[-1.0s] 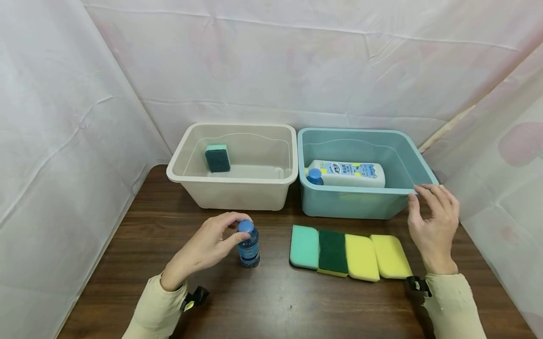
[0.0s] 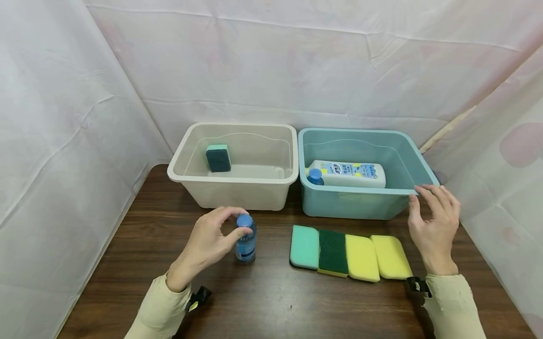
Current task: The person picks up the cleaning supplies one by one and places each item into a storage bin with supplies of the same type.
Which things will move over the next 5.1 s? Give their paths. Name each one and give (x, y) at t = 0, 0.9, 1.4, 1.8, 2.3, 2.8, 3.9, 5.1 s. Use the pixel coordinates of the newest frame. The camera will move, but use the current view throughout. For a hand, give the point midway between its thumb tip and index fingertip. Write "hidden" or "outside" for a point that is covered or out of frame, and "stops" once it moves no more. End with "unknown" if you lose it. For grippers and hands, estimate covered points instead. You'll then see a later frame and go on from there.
small blue bottle with blue cap: (245, 240) (247, 239) (248, 236) (250, 233) (253, 232) (254, 231) (261, 230) (271, 227)
left hand: (246, 226) (247, 226) (248, 226) (248, 224) (250, 221) (251, 219) (264, 215) (275, 210)

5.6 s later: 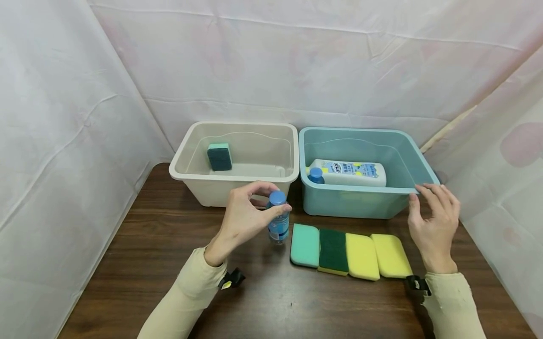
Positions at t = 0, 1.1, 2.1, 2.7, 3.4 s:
small blue bottle with blue cap: (278, 218) (290, 217) (296, 207) (301, 203) (308, 197)
left hand: (282, 202) (293, 199) (302, 186) (310, 182) (315, 175)

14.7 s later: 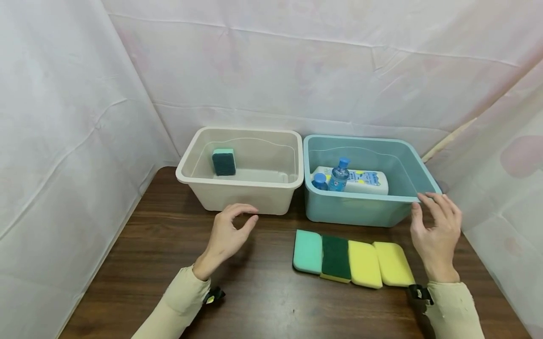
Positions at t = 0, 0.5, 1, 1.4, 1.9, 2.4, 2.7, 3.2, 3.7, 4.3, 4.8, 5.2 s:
left hand: (256, 216) (230, 207) (218, 203) (206, 193) (199, 184) stops

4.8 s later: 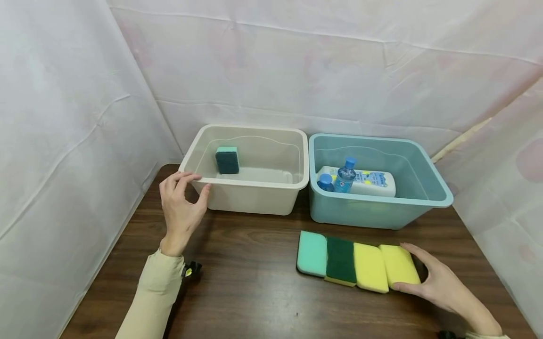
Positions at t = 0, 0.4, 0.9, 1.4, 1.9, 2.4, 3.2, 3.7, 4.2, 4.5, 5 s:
yellow sponge: (400, 267) (401, 267) (400, 267) (402, 265) (403, 261) (404, 258) (398, 254) (394, 251) (392, 247) (388, 246) (385, 242)
right hand: (398, 265) (396, 270) (395, 271) (397, 269) (399, 264) (401, 260) (396, 257) (390, 255) (388, 251) (385, 249) (380, 246)

